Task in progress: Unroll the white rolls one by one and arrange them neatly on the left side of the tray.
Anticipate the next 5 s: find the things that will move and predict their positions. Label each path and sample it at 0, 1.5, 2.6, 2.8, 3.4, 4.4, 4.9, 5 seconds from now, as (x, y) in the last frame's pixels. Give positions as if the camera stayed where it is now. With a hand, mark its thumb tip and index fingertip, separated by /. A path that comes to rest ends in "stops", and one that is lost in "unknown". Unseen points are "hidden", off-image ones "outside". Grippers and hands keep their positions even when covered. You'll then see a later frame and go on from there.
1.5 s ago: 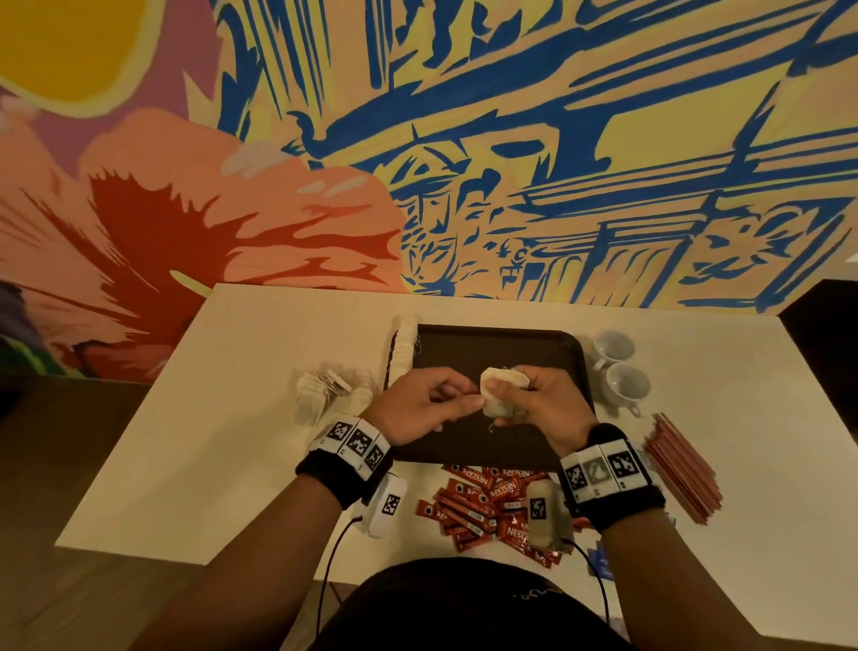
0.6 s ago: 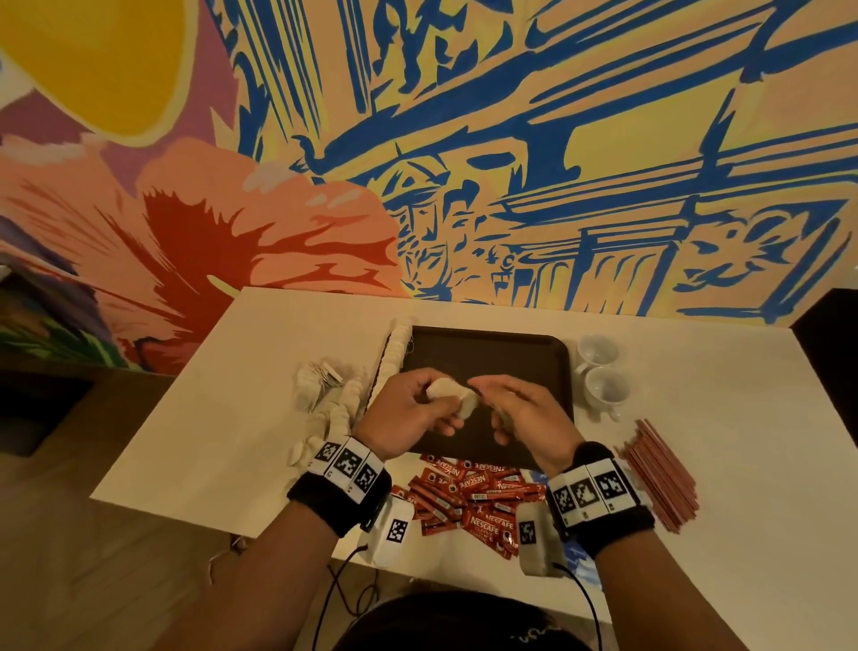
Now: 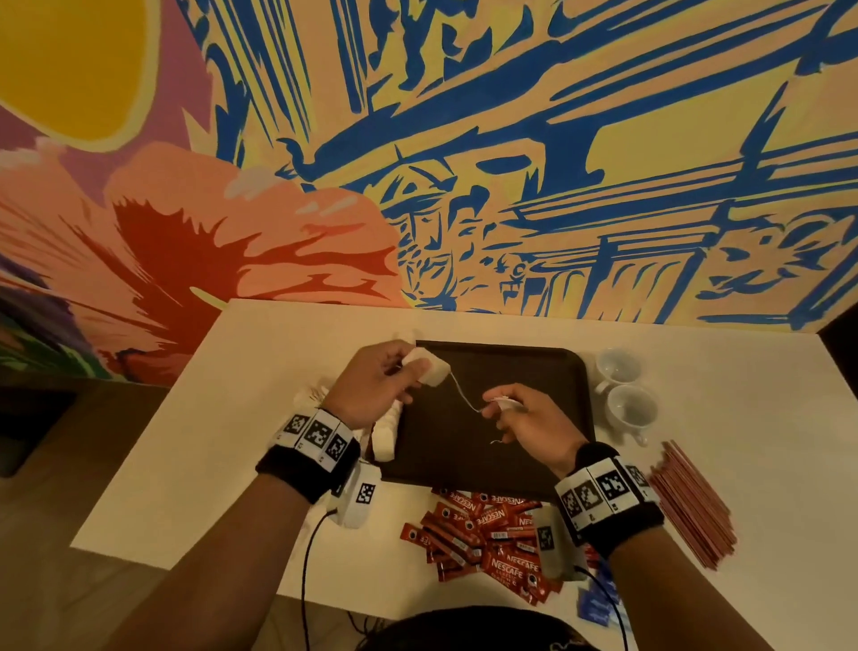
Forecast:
white roll with string: (426, 365) (425, 341) stops
white roll with string: (507, 403) (456, 379) (458, 422) (460, 445) hidden hidden (423, 350) (423, 350)
left hand: (422, 363)/(428, 364) (421, 331)/(428, 333) (446, 420)/(447, 410) (451, 445)/(454, 439) unknown
right hand: (500, 408)/(482, 400) (453, 383)/(447, 376) (465, 440)/(465, 425) (466, 466)/(465, 452) unknown

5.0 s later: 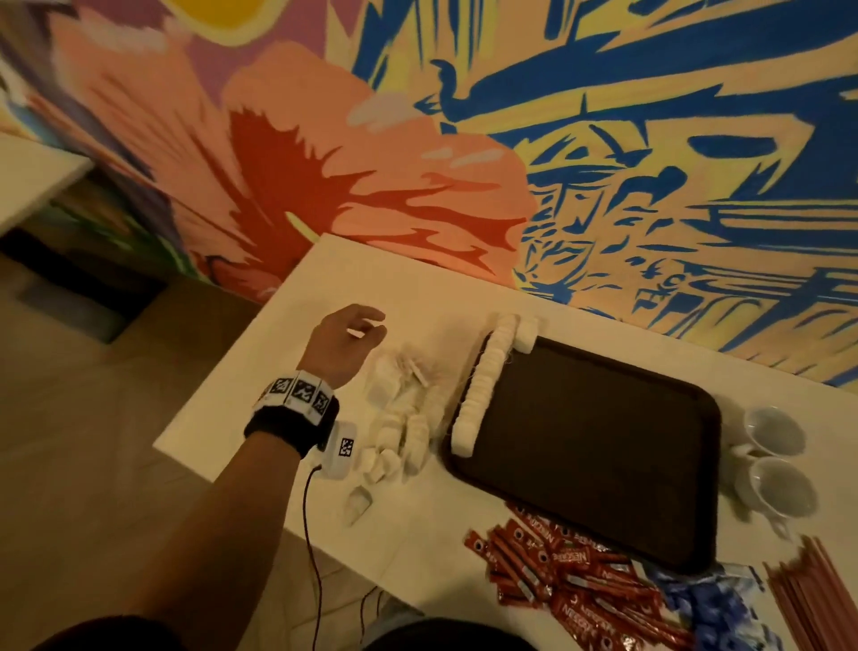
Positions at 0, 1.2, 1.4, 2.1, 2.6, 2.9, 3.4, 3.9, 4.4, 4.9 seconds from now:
bunch of white rolls: (413, 432) hidden hidden hidden hidden (617, 581) (624, 527) (580, 463) (562, 414) (590, 401)

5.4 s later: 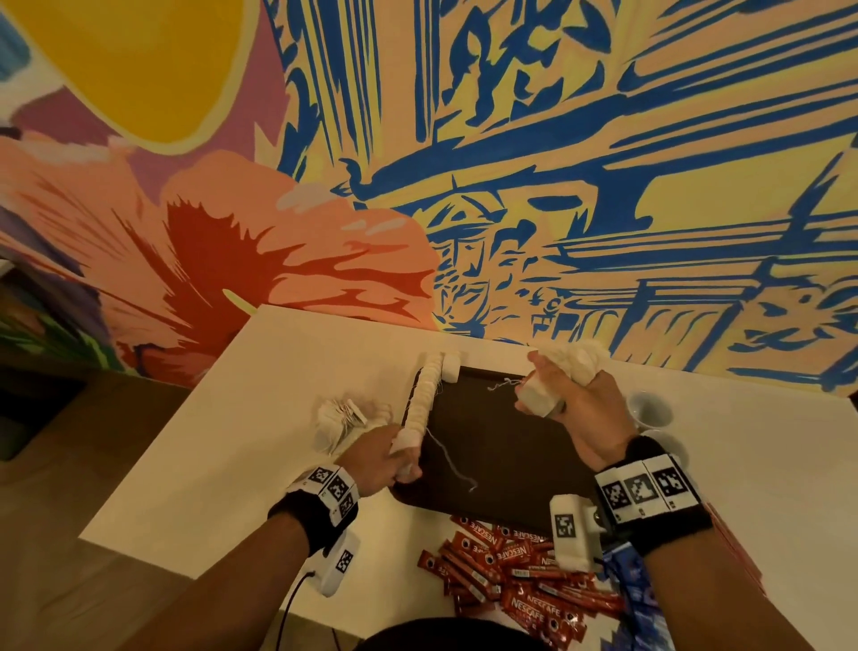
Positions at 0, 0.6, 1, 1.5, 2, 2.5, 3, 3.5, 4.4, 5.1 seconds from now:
bunch of white rolls: (556, 376) (541, 448) (522, 460) (526, 402) (489, 385) (510, 399) (499, 404) (489, 403) (466, 403) (546, 440)
white roll with string: (406, 444) (475, 458) (474, 447) (467, 410) (431, 395) (425, 351) (449, 371) (450, 372) hidden (459, 390)
white roll with string: hidden hidden hidden hidden hidden hidden hidden hidden (449, 380) (497, 437)
left hand: (424, 448)/(417, 439) (471, 447)/(477, 443) (476, 455)/(487, 442) (413, 423)/(417, 423) (425, 390)/(429, 385) (427, 351)/(428, 351) (445, 362)/(453, 366) (443, 366)/(450, 361) (443, 375)/(449, 379) (485, 424)/(490, 419)
right hand: (541, 359)/(532, 354) (506, 438)/(497, 442) (503, 425)/(474, 449) (483, 400)/(487, 394) (450, 386)/(453, 392) (480, 388)/(474, 400) (480, 384)/(471, 411) (467, 394)/(459, 404) (445, 401)/(441, 423) (502, 445)/(508, 441)

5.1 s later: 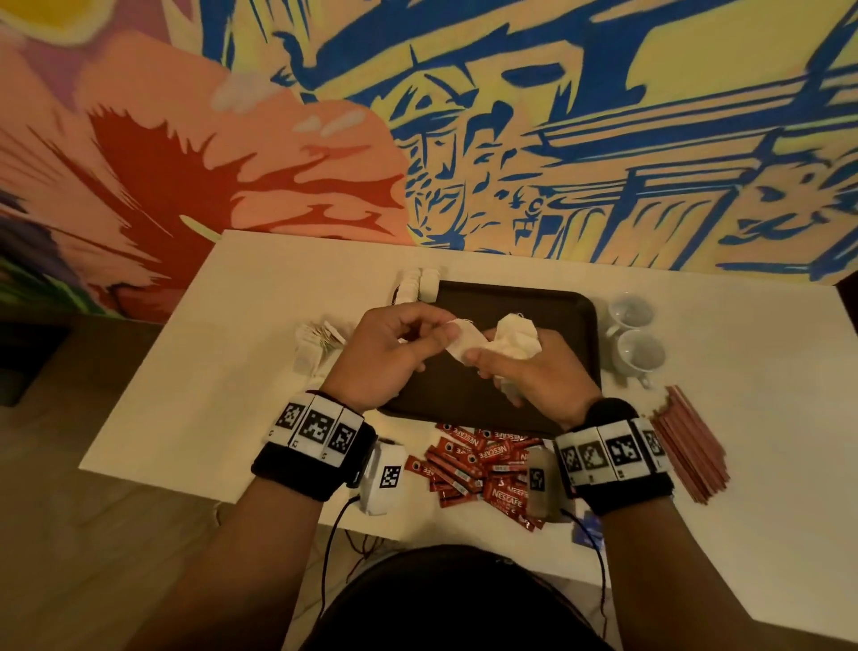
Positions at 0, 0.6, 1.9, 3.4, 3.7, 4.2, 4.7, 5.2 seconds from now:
bunch of white rolls: (516, 341) (531, 370) (477, 304) (458, 305) (454, 321) (487, 319) (522, 333) (566, 338)
white roll with string: (465, 341) (474, 383) (416, 277) hidden (414, 267) hidden hidden hidden
white roll with string: hidden hidden hidden hidden hidden (445, 297) (461, 320) (461, 345)
left hand: (450, 328)/(456, 323) (460, 373)/(466, 362) (404, 270)/(409, 267) (425, 271)/(430, 275) (439, 298)/(446, 300) (422, 289)/(426, 295) (453, 314)/(451, 310) (450, 342)/(456, 335)
right hand: (470, 349)/(478, 345) (486, 391)/(490, 374) (465, 301)/(454, 306) (444, 303)/(436, 317) (430, 329)/(428, 343) (457, 316)/(455, 317) (488, 329)/(481, 338) (540, 297)/(528, 343)

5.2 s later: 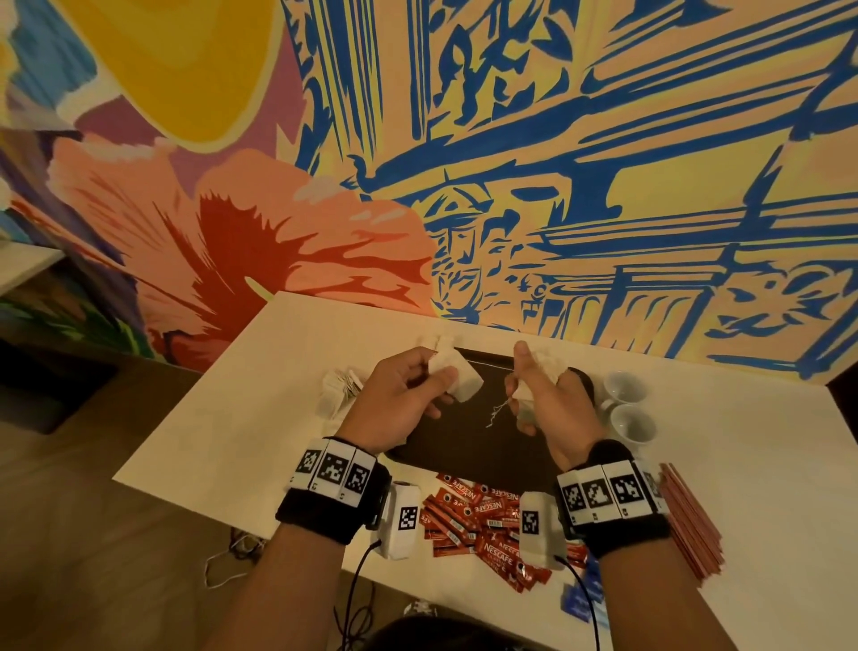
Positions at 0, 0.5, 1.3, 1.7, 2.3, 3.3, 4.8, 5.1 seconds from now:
bunch of white rolls: (539, 376) (541, 360) (471, 332) (482, 340) (482, 366) (475, 366) (546, 375) (550, 382)
white roll with string: (457, 373) (433, 348) (431, 319) (423, 306) (441, 358) stops
left hand: (449, 371)/(455, 367) (430, 341)/(435, 340) (427, 323)/(430, 321) (421, 307)/(423, 309) (440, 356)/(440, 356) (435, 332)/(438, 326) (471, 392)/(470, 381) (484, 398)/(488, 388)
right hand: (519, 341)/(510, 379) (518, 339)/(516, 360) (442, 328)/(446, 330) (459, 326)/(462, 337) (473, 358)/(463, 370) (468, 368)/(457, 366) (529, 362)/(513, 360) (523, 368)/(516, 372)

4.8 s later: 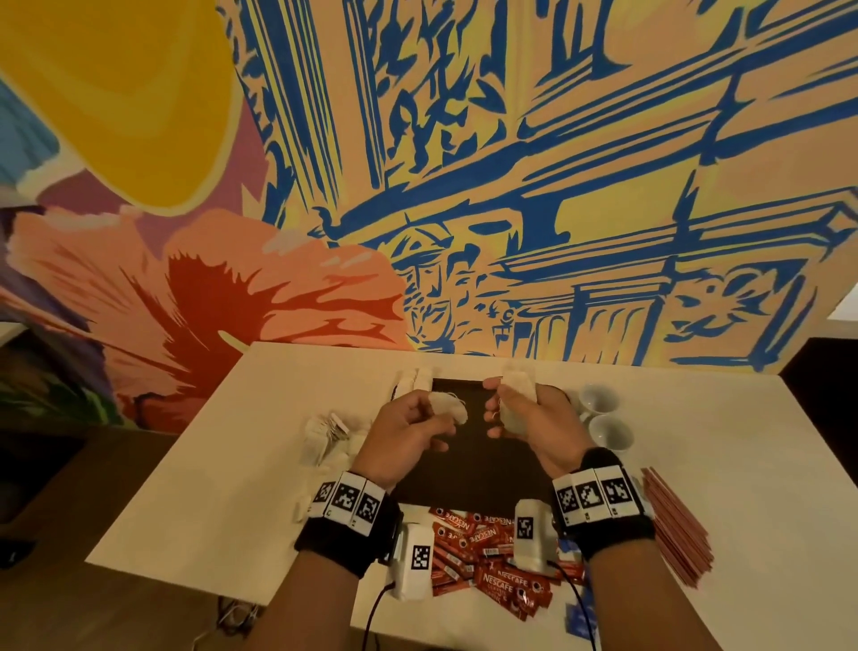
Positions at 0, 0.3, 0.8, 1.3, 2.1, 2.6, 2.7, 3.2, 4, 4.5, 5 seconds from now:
bunch of white rolls: (517, 396) (521, 402) (505, 404) (492, 390) (451, 386) (447, 384) (447, 387) (445, 390) (461, 374) (499, 379) (502, 417)
white roll with string: (448, 407) (462, 407) (458, 413) (410, 407) (395, 383) (421, 394) (420, 394) (419, 396) hidden hidden hidden
white roll with string: hidden hidden hidden hidden hidden hidden hidden hidden hidden (448, 377) (446, 400)
left hand: (449, 420)/(448, 411) (462, 425)/(464, 414) (463, 423)/(473, 424) (417, 404)/(421, 408) (402, 388)/(396, 391) (415, 394)/(421, 395) (415, 389)/(421, 388) (416, 380)/(421, 380) (442, 360)/(448, 358) (440, 364)/(442, 369) (441, 393)/(441, 396)
right hand: (500, 385)/(485, 385) (494, 392)/(488, 396) (473, 405)/(475, 410) (479, 397)/(465, 387) (439, 390)/(435, 388) (440, 394)/(430, 388) (441, 392)/(431, 391) (439, 395)/(431, 391) (449, 371)/(445, 371) (495, 359)/(480, 362) (479, 371)/(479, 400)

